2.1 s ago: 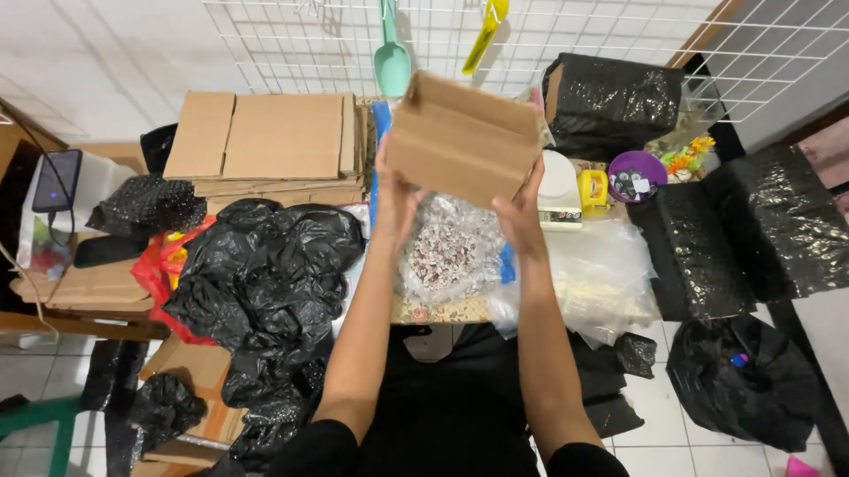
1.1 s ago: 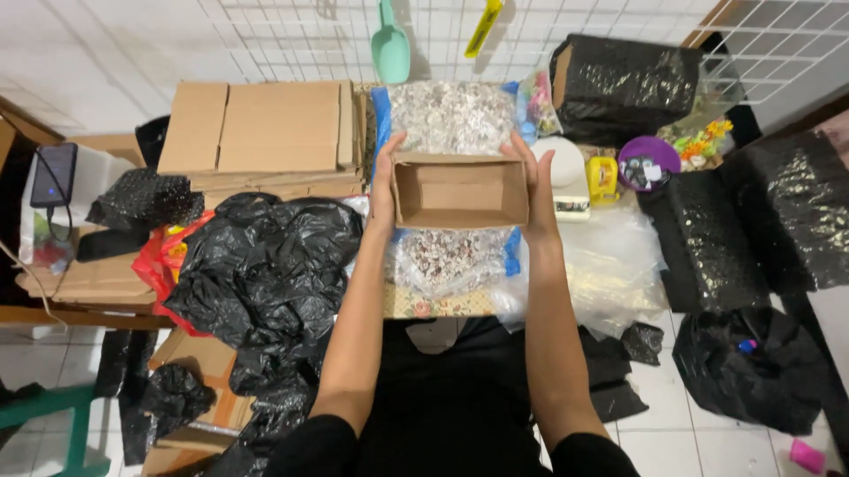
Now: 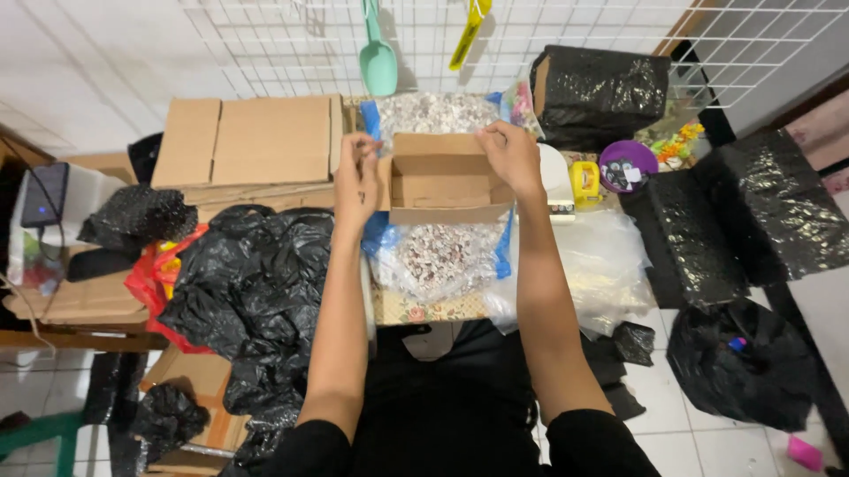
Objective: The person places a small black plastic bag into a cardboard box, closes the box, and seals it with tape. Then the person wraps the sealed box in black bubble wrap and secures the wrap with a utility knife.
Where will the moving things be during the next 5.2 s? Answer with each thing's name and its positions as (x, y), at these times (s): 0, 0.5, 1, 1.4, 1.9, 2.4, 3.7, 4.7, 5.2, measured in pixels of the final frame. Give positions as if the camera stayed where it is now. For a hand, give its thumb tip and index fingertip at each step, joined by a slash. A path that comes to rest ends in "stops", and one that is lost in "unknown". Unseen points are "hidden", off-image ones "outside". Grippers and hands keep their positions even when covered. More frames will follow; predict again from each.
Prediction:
small brown cardboard box: (446, 179) (442, 180) (441, 179) (446, 185) (443, 190) (443, 188) (439, 167) (439, 167) (432, 163)
left hand: (373, 150)/(376, 138) (442, 169)/(450, 156) (457, 210)/(447, 152) (461, 218)/(445, 146) (453, 239)/(447, 154) (460, 233)/(449, 154) (502, 214)/(511, 206) (548, 247)/(549, 244) (481, 225)/(474, 180)
right hand: (477, 130)/(482, 131) (471, 144)/(477, 135) (451, 208)/(460, 142) (444, 200)/(469, 144) (443, 179)/(465, 151) (477, 161)/(478, 143) (556, 181)/(555, 172) (572, 213)/(570, 207) (491, 211)/(498, 172)

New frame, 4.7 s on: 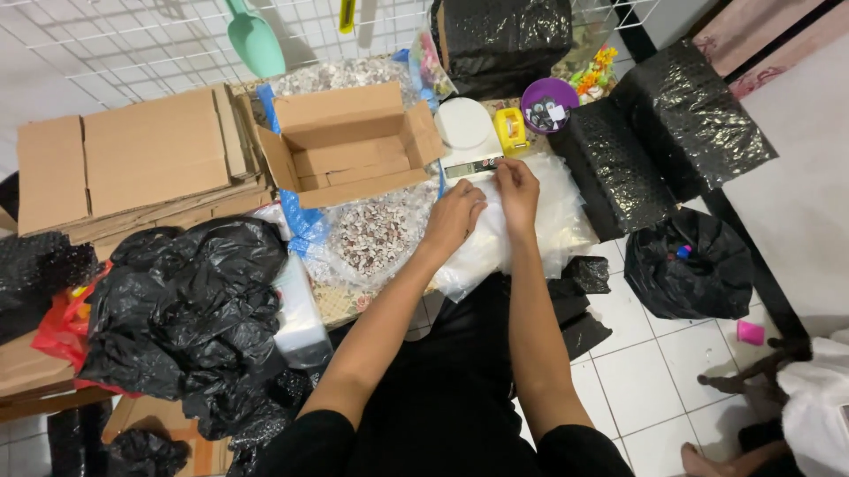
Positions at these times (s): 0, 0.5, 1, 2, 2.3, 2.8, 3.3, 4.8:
small brown cardboard box: (350, 144) (340, 142) (233, 66) (377, 104) (368, 107) stops
small clear bag of speckled granules: (371, 236) (371, 236) (371, 236) (371, 236) (353, 252) (325, 254) (254, 283) (263, 283)
left hand: (482, 204)/(482, 201) (404, 198)/(384, 152) (201, 130)/(214, 89) (373, 148)/(386, 128) (332, 167)/(351, 144) (323, 208)/(309, 201) (251, 243)/(257, 244) (206, 258)/(192, 237)
right hand: (500, 164)/(496, 158) (411, 181)/(408, 138) (440, 133)/(435, 119) (349, 197)/(342, 178) (350, 198)/(336, 177) (323, 195)/(322, 178) (243, 246)/(242, 225) (279, 215)/(300, 188)

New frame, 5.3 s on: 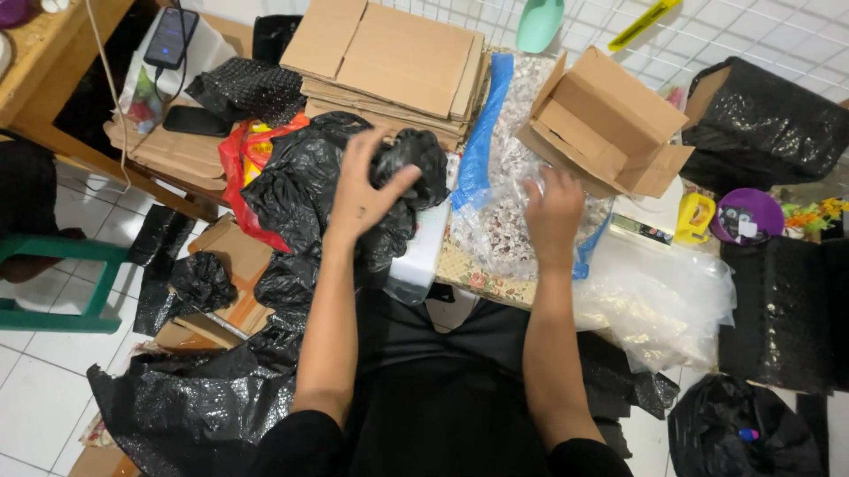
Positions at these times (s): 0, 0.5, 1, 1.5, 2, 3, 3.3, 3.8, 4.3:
small black plastic bag: (413, 166) (423, 175) (437, 183) (431, 184) (438, 182) (427, 163) (452, 140) (526, 133) (676, 135)
left hand: (414, 167)/(391, 129) (421, 166)/(425, 142) (410, 193)/(416, 180) (418, 167)/(422, 159) (396, 168)/(405, 156) (432, 233)/(396, 126) (433, 150)/(441, 149) (505, 144)/(513, 145) (618, 165)/(605, 116)
right hand: (520, 177)/(534, 168) (454, 179)/(445, 157) (454, 181)/(462, 148) (440, 192)/(441, 156) (500, 168)/(479, 160) (466, 182)/(459, 177) (494, 133)/(489, 125) (513, 180)/(515, 168) (686, 188)/(680, 166)

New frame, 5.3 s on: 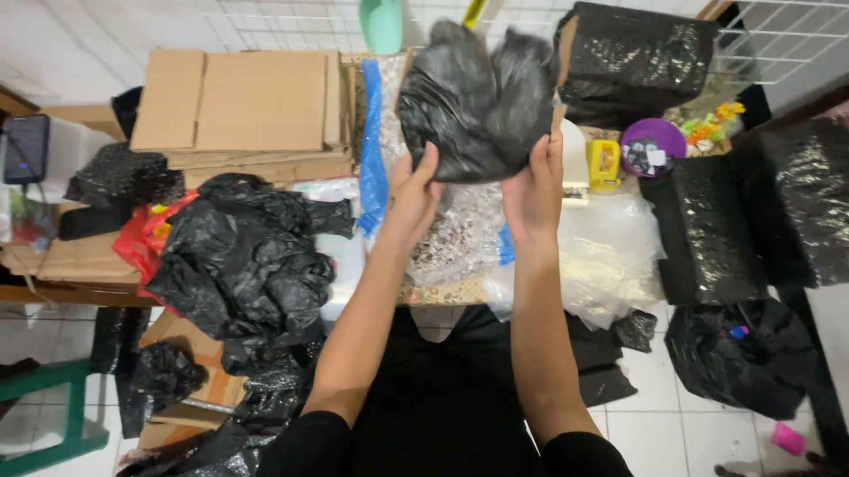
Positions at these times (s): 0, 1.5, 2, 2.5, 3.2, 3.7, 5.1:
small black plastic bag: (475, 106) (401, 108) (461, 130) (479, 160) (480, 207) (480, 199) (497, 174)
left hand: (433, 140)/(438, 132) (399, 145)/(408, 154) (445, 174)/(450, 144) (479, 189)/(471, 181) (463, 191)/(432, 136) (480, 225)/(478, 172) (498, 215)/(509, 183)
right hand: (551, 133)/(534, 132) (438, 178)/(452, 142) (448, 188)/(440, 171) (444, 230)/(438, 202) (477, 222)/(483, 187) (486, 195)/(491, 177) (501, 164)/(517, 156)

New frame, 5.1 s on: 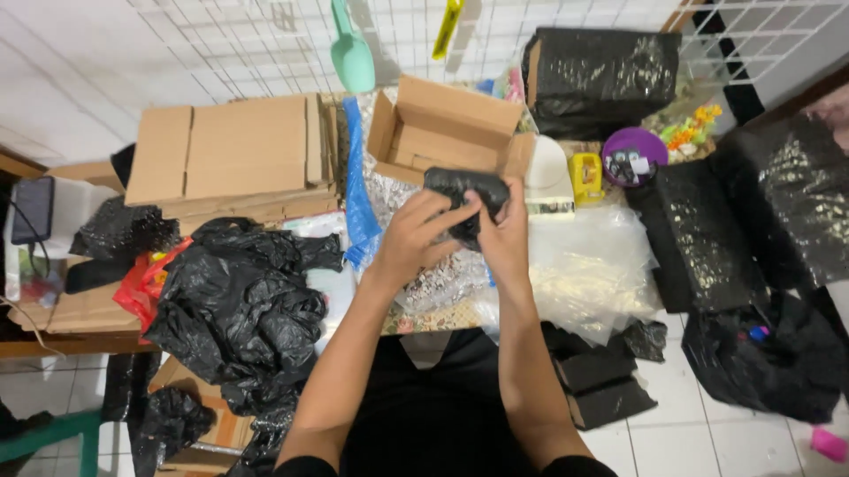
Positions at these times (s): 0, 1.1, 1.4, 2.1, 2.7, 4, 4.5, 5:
small brown cardboard box: (446, 135) (446, 135) (446, 135) (430, 181) stops
small black plastic bag: (467, 197) (471, 207) (472, 161) (428, 176) stops
left hand: (472, 238)/(478, 206) (452, 188)/(451, 183) (455, 180)/(455, 143) (440, 205)/(441, 200) (426, 184)/(429, 167) (561, 239)/(573, 238) (539, 244)/(553, 244) (509, 234)/(520, 224)
right hand: (470, 187)/(486, 178) (465, 218)/(472, 186) (470, 167)/(482, 139) (436, 190)/(426, 164) (435, 189)/(435, 182) (606, 177)/(606, 167) (618, 163)/(623, 164) (612, 160)/(616, 158)

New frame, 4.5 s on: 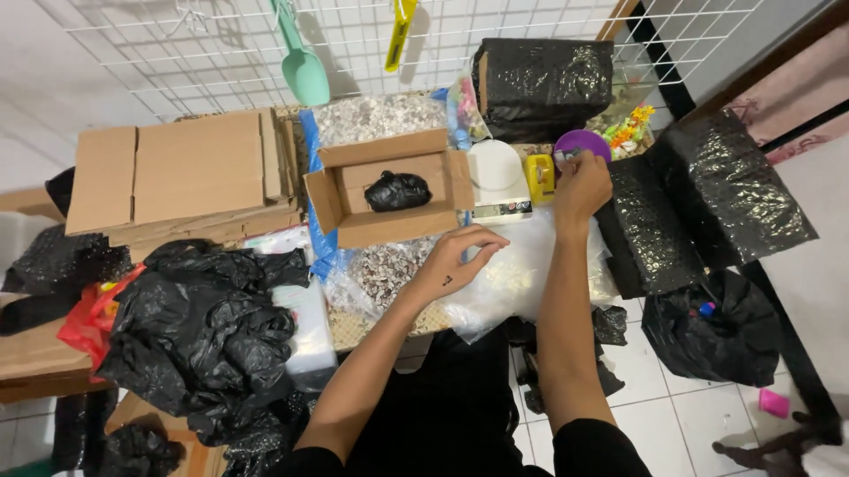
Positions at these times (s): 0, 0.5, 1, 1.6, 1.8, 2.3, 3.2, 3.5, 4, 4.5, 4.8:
small brown cardboard box: (390, 188) (390, 188) (390, 188) (390, 188) (390, 188) (390, 188) (383, 169) (385, 166) (387, 173) (381, 203) (382, 205)
small black plastic bag: (397, 192) (397, 192) (397, 192) (397, 192) (397, 192) (397, 192) (397, 192) (390, 172) (387, 181) hidden hidden
small round sticker: (566, 158) (552, 157) (380, 211) (388, 194) (385, 193) (375, 203) hidden hidden hidden hidden hidden
left hand: (498, 245)/(511, 245) (468, 238)/(478, 228) (383, 215)/(377, 195) (375, 200)/(371, 182) (334, 199)/(338, 184) (294, 208)/(293, 194) (362, 201)/(346, 185) (360, 192)/(320, 145) (359, 195)/(305, 140) (354, 213)/(345, 191) (352, 210)/(350, 198)
right hand: (568, 165)/(572, 165) (559, 162)/(562, 160) (390, 223)/(385, 213) (394, 195)/(393, 187) (391, 189)/(394, 182) (466, 165)/(463, 161) (423, 189)/(428, 169) (414, 177)/(441, 115) (419, 183)/(452, 126) (411, 192)/(425, 174) (420, 183)/(425, 178)

